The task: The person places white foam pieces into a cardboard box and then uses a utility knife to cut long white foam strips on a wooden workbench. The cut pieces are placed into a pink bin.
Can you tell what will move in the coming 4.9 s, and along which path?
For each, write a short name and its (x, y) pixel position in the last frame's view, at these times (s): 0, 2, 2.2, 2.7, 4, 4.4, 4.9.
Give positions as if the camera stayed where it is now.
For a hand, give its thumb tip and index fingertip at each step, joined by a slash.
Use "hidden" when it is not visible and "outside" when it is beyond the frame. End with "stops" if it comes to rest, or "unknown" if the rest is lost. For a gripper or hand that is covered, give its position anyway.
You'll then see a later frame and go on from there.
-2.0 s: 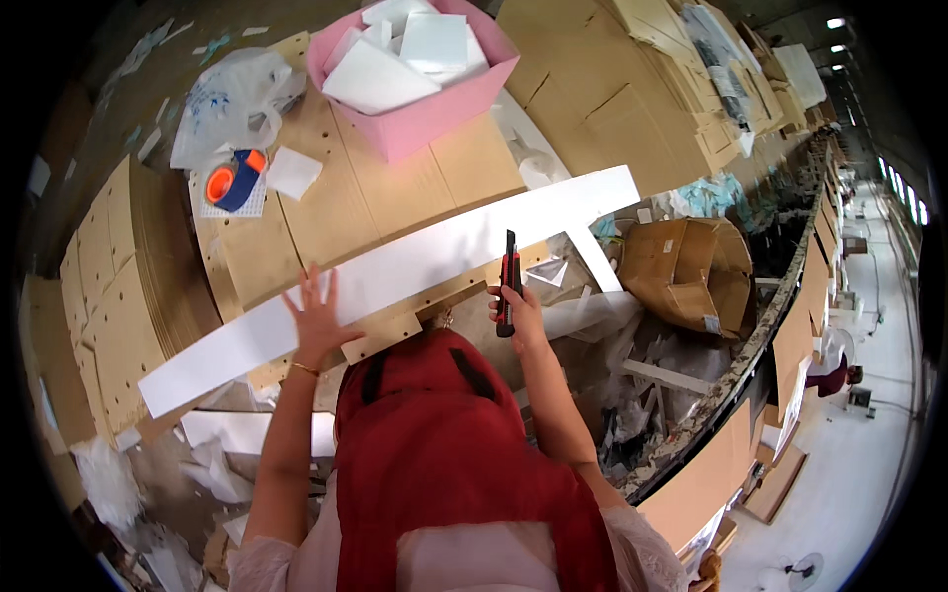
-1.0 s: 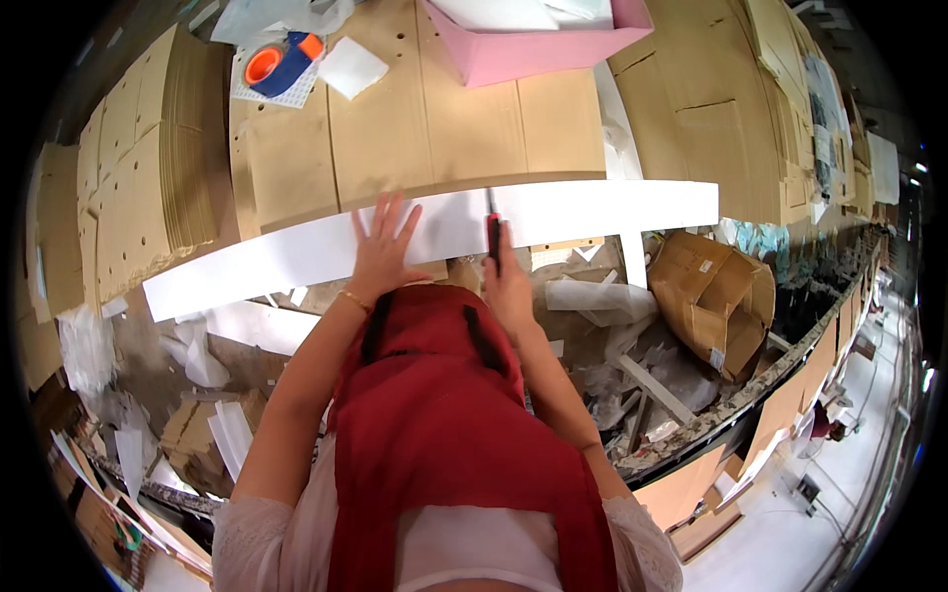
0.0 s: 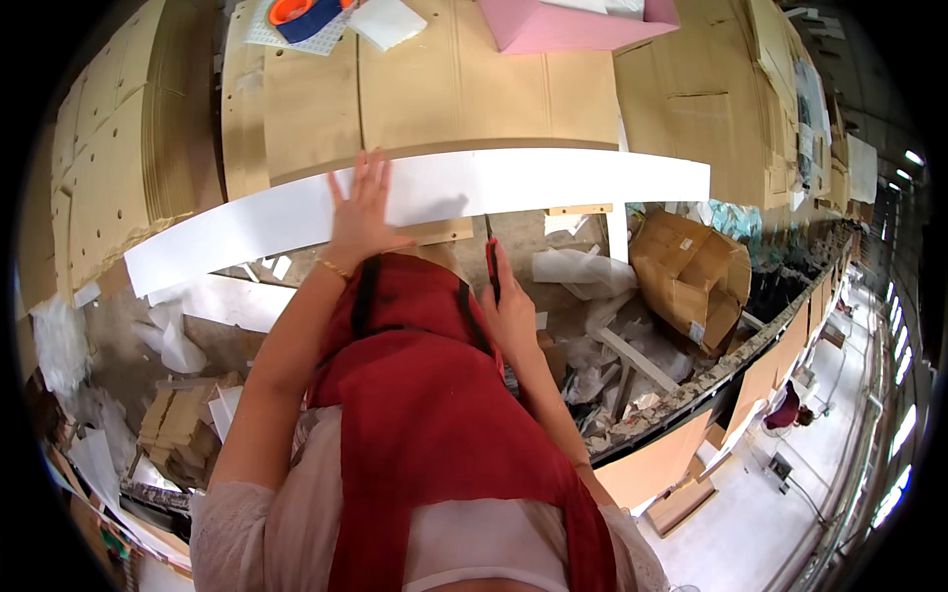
red and black utility knife: (493, 263) (770, 424) (727, 302) (611, 193) (619, 211) (491, 197) (487, 313)
long white foam strip: (422, 189) (525, 184) (498, 177) (515, 182) (533, 209) (516, 209) (496, 209)
left hand: (413, 240)/(390, 160) (453, 220)/(462, 149) (405, 230)/(396, 156) (408, 225)/(414, 172) (444, 249)/(448, 183) stops
right hand: (486, 290)/(501, 244) (751, 395)/(743, 391) (700, 302)/(700, 304) (593, 211)/(607, 199) (597, 224)/(616, 217) (478, 237)/(483, 202) (486, 332)/(491, 296)

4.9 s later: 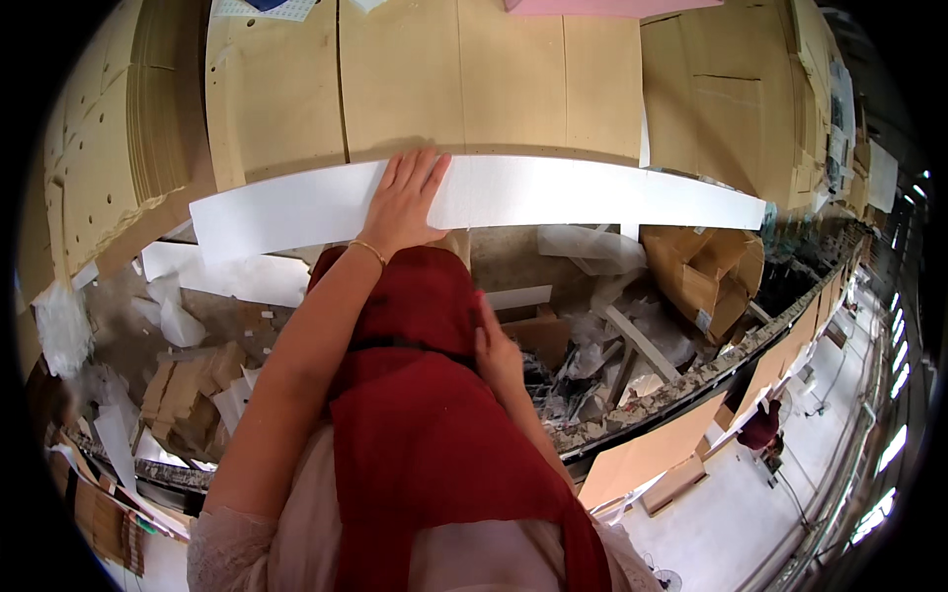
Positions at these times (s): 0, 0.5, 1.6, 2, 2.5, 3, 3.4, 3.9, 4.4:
red and black utility knife: (478, 314) (377, 192) (526, 263) (517, 195) (478, 200) (369, 210) (456, 243) (475, 17) (475, 17)
long white foam strip: (496, 191) (453, 187) (489, 197) (533, 198) (529, 201) (508, 202) (505, 201) (476, 261) (296, 295)
stack of white foam pieces: hidden hidden hidden hidden hidden hidden hidden (280, 305) (173, 306)
left hand: (443, 230)/(444, 157) (341, 233)/(321, 156) (419, 236)/(409, 160) (428, 241)/(424, 158) (349, 242)/(337, 173) (349, 240)/(341, 171) (352, 246)/(344, 176) (292, 345)/(239, 271) (168, 341)/(172, 297)
right hand: (479, 326)/(486, 288) (369, 239)/(383, 188) (488, 291)/(516, 268) (501, 219)/(525, 196) (455, 231)/(481, 200) (366, 262)/(375, 220) (437, 277)/(455, 232) (403, 183)/(439, 213) (358, 227)/(368, 212)

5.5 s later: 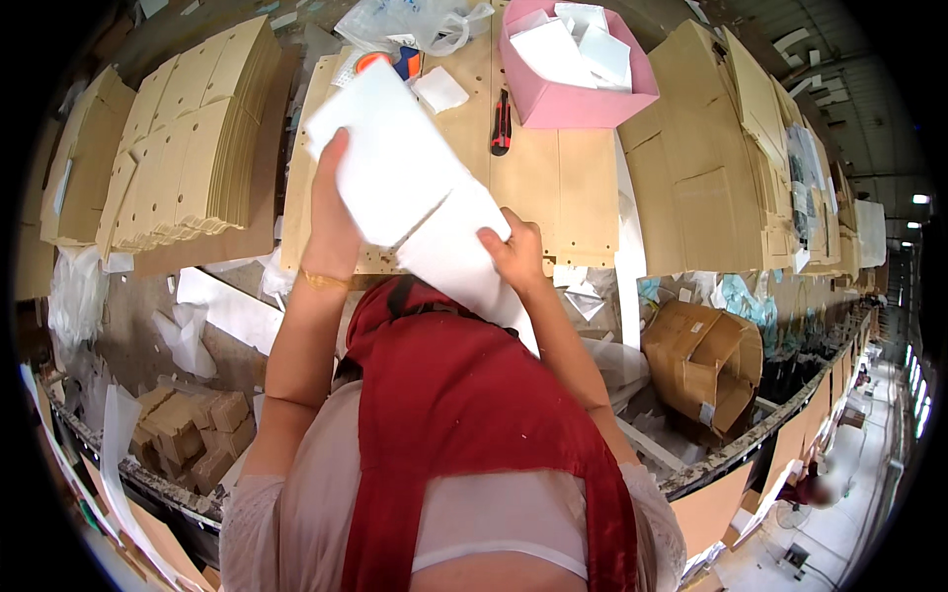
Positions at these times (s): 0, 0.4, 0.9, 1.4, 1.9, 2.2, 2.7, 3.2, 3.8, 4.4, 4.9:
long white foam strip: (467, 263) (480, 213) (461, 242) (590, 252) (637, 239) (636, 239) (679, 238) (650, 250) (635, 269) (636, 283) (598, 236)
stack of white foam pieces: (382, 152) (403, 138) (400, 124) (597, 10) (599, 28) (605, 46) (633, 57) stops
stack of white foam pieces: hidden hidden hidden hidden hidden hidden hidden (744, 162) (709, 166) (699, 204) (752, 210)
left hand: (356, 139)/(357, 125) (424, 186)/(366, 144) (368, 114)/(396, 109) outside (614, 21)/(576, 19) (618, 37)/(584, 8) (673, 53)/(644, 12) (661, 240)/(658, 211) (622, 280)/(627, 247) (653, 197)/(654, 193) (600, 215)/(595, 205)
right hand: (468, 229)/(489, 226) (484, 138)/(505, 138) (479, 245)/(504, 234) (602, 252)/(609, 243) (648, 232)/(649, 227) (644, 236)/(650, 231) (703, 223)/(697, 223) (766, 167)/(740, 183) (731, 173)/(716, 185) (718, 214)/(717, 201) (780, 227)/(764, 208)

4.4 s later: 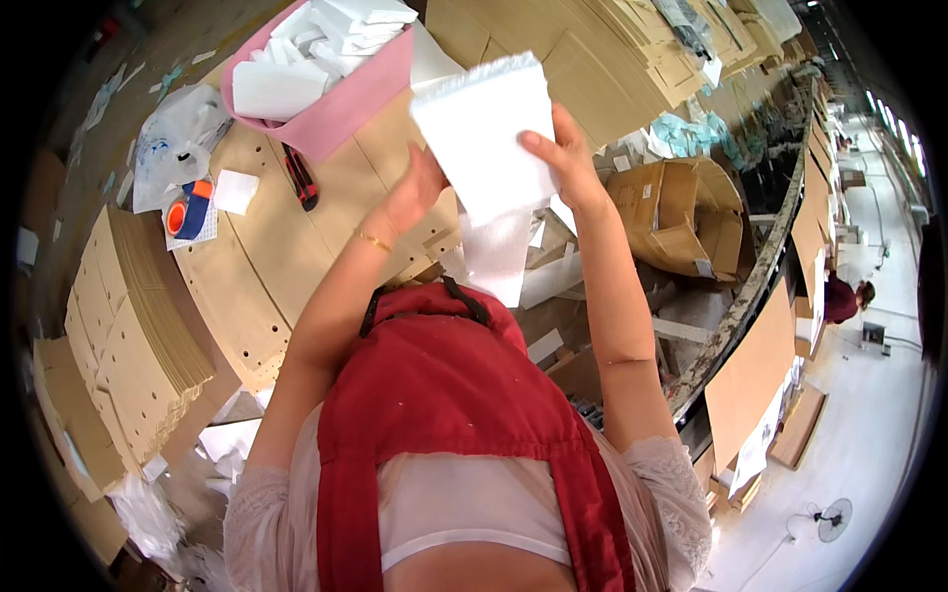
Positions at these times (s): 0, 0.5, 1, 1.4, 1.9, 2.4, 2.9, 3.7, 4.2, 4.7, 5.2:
long white foam strip: (496, 252) (443, 222) (476, 325) (311, 242) (389, 289) (209, 187) (202, 49) (253, 33) (267, 26) (254, 42) (252, 41)
stack of white foam pieces: (363, 21) (363, 21) (363, 21) (363, 21) (363, 21) (363, 21) (363, 21) (363, 21) outside outside outside
stack of white foam pieces: (489, 136) (593, 76) (406, 231) (416, 214) (444, 104) (254, 26) (285, 33) (304, 30) (316, 36) (316, 36) (316, 45)
left hand: (447, 156)/(462, 137) (424, 202)/(419, 190) (440, 309)/(440, 291) (274, 227)/(311, 219) (355, 240)/(399, 236) (195, 185)/(191, 185) (217, 61)/(203, 34) (244, 60)/(232, 46) (243, 50)/(242, 37) (197, 159)/(193, 154) (230, 129)/(243, 132)
right hand: (522, 128)/(525, 103) (640, 70)/(610, 58) (421, 264)/(435, 214) (416, 248)/(439, 196) (407, 168)/(468, 109) (256, 58)/(275, 1) (287, 43)/outside (301, 61)/(340, 6) outside (460, 59)/(466, 47) (359, 78)/(391, 79)

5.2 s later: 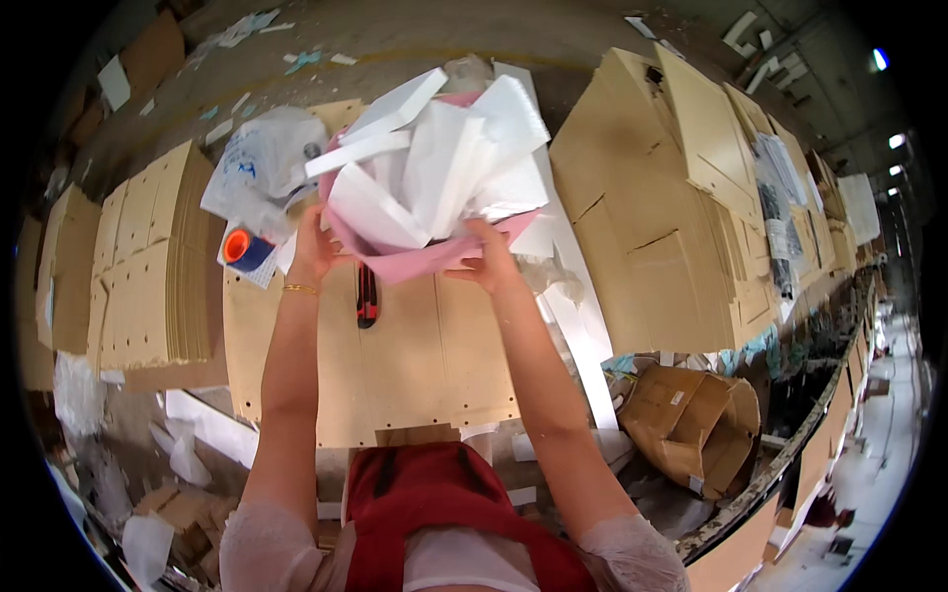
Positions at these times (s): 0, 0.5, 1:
long white foam strip: (388, 115) (412, 123) (555, 326)
pink plastic bin: (430, 192) (451, 225) (555, 397)
stack of white foam pieces: (510, 126) (534, 152) (645, 404)
stack of white foam pieces: (447, 167) (478, 193) (591, 415)
left hand: (328, 203)/(340, 205) (351, 263)/(350, 214) (449, 404)/(447, 344)
right hand: (472, 228)/(501, 232) (476, 295)/(522, 288) (554, 466)/(569, 440)

